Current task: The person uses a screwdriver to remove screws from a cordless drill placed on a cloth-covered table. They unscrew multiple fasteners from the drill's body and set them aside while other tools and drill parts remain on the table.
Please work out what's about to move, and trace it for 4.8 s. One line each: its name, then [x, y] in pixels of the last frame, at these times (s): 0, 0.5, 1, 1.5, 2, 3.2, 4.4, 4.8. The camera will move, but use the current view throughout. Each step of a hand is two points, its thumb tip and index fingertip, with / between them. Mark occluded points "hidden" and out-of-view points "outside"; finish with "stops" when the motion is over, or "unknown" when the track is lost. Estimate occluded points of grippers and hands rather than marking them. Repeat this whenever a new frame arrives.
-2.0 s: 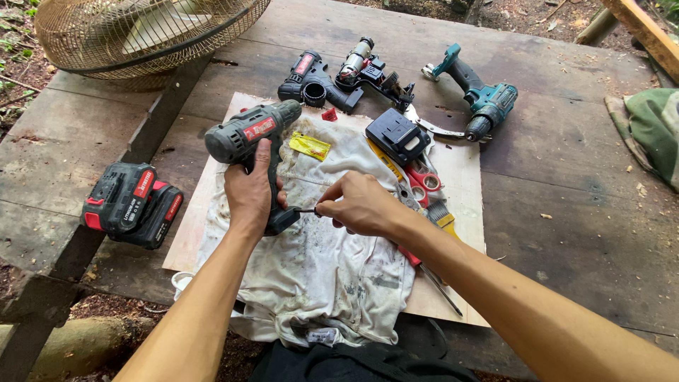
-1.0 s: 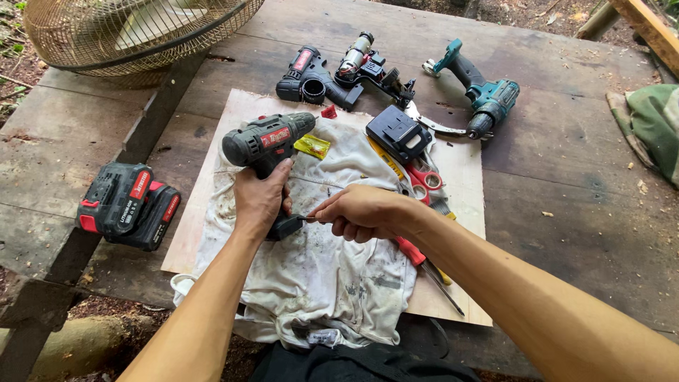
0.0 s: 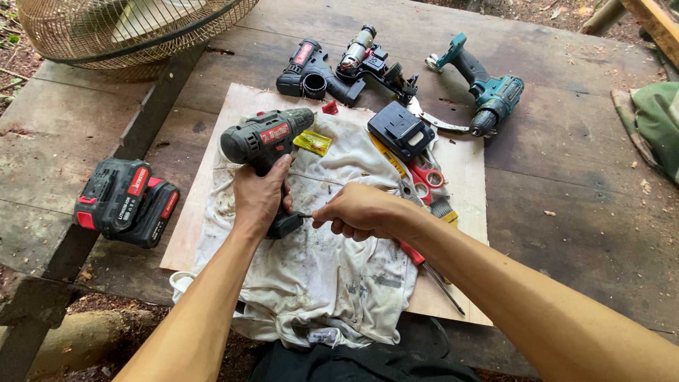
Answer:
yellow and black screwdriver: [318, 216] [324, 219] [324, 218] [330, 214] [330, 215] [330, 213] [328, 215] [335, 213]
right hand: [315, 216]/[318, 228] [324, 228]/[330, 218] [324, 211]/[316, 224] [318, 223]/[313, 207] [325, 203]/[317, 225] [324, 225]/[322, 210] [330, 215]/[332, 231] [340, 186]/[327, 207]

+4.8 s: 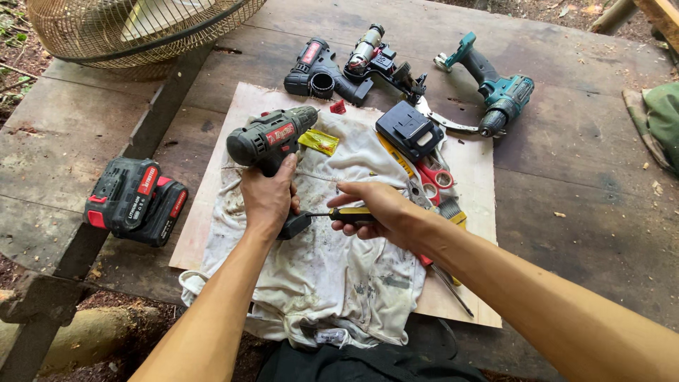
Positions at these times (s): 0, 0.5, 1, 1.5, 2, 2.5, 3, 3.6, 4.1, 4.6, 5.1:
right hand: [344, 186]/[331, 208] [331, 220]/[324, 209] [334, 213]/[340, 235] [347, 190]/[335, 206] [326, 219]/[331, 209] [332, 219]/[337, 214] [350, 181]/[338, 208] [338, 229]/[332, 209] [334, 215]/[327, 197] [329, 223]/[323, 206] [329, 217]/[334, 208]

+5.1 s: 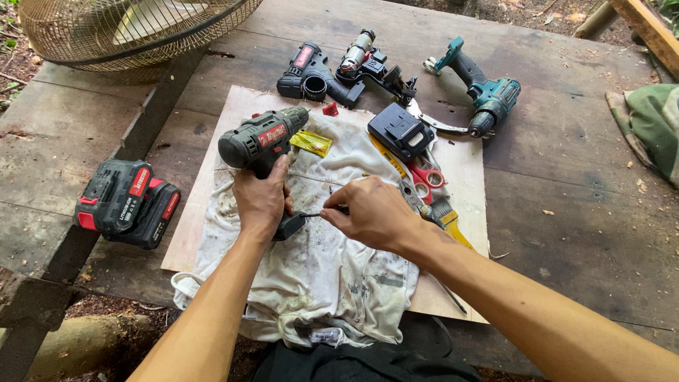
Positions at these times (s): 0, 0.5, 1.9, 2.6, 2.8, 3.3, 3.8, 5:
dark grey cordless drill with red label: [265, 151] [266, 151] [266, 152] [330, 133] [354, 138] [285, 105] [247, 136] [235, 146]
yellow and black screwdriver: [329, 212] [333, 209] [347, 208] [330, 224] [329, 222] [355, 200] [381, 197] [362, 171]
left hand: [287, 157]/[281, 171] [287, 156]/[282, 170] [287, 157]/[282, 169] [332, 159]/[316, 121] [346, 168]/[321, 117] [305, 123]/[304, 133] [272, 147]/[267, 156] [255, 147]/[250, 152]
right hand: [325, 215]/[330, 207] [324, 216]/[325, 204] [341, 217]/[352, 206] [315, 187]/[305, 193] [325, 183]/[316, 189] [347, 177]/[334, 181] [370, 167]/[361, 169] [361, 183]/[361, 177]

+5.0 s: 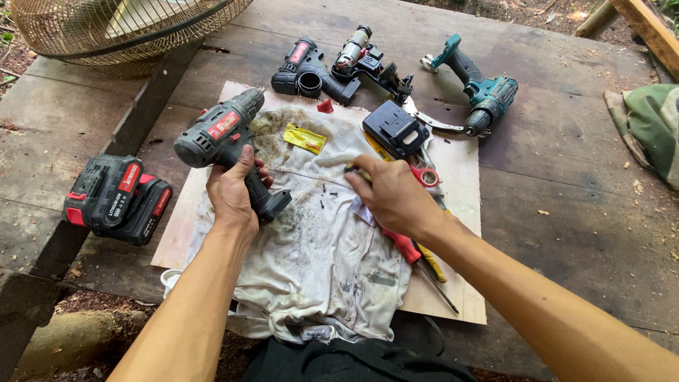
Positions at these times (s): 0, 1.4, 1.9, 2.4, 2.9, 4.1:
dark grey cordless drill with red label: [229, 144] [237, 144] [245, 140] [239, 143] stops
yellow and black screwdriver: [358, 171] [302, 224] [299, 224] [307, 217] [308, 212] [311, 208]
left hand: [249, 146]/[244, 150] [260, 148]/[251, 151] [273, 153]/[260, 151] stops
right hand: [356, 183]/[356, 178] [300, 212]/[309, 235] [296, 232]/[286, 222] [301, 202]/[312, 220] [295, 229]/[296, 207] [308, 207]/[326, 203]

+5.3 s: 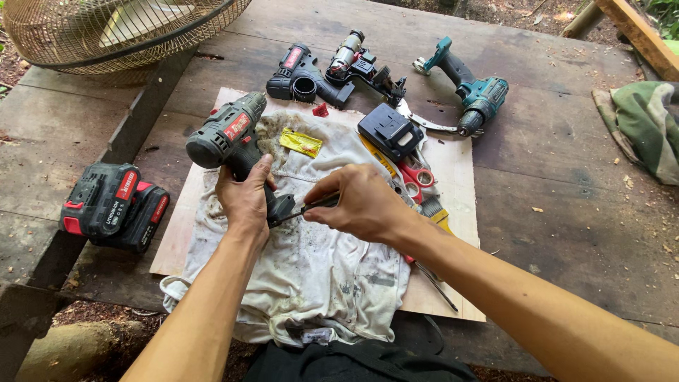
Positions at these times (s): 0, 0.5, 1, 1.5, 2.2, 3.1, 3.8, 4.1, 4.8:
right hand: [307, 217]/[306, 206] [310, 218]/[306, 203] [305, 213]/[301, 203] [304, 220]/[297, 200] [306, 219]/[305, 208] [307, 218]/[323, 218] [306, 226]/[304, 208] [313, 213]/[330, 217] [305, 225]/[304, 211]

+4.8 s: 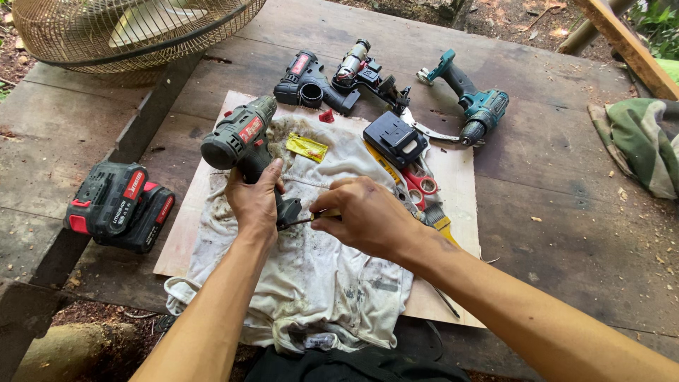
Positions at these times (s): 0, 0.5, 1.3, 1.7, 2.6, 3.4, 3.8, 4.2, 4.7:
dark grey cordless drill with red label: [248, 152] [245, 153] [259, 147] [260, 150] [265, 170] [258, 167] [255, 162] [257, 163] [266, 160]
yellow and black screwdriver: [319, 215] [326, 219] [320, 212] [317, 209] [344, 185] [318, 197] [309, 201] [306, 204] [311, 207]
left hand: [280, 161]/[267, 161] [278, 161]/[263, 160] [282, 144]/[276, 148] [283, 145]/[280, 152] [235, 161]/[279, 171] [220, 156]/[268, 162] [224, 152]/[268, 168] [237, 153]/[267, 167] [274, 167]/[275, 166]
right hand: [312, 227]/[311, 213] [335, 228]/[323, 213] [301, 219]/[305, 212] [315, 209]/[321, 206] [338, 203]/[333, 169] [319, 202]/[320, 193] [310, 205]/[312, 200] [306, 205]/[313, 209] [303, 215]/[286, 206]

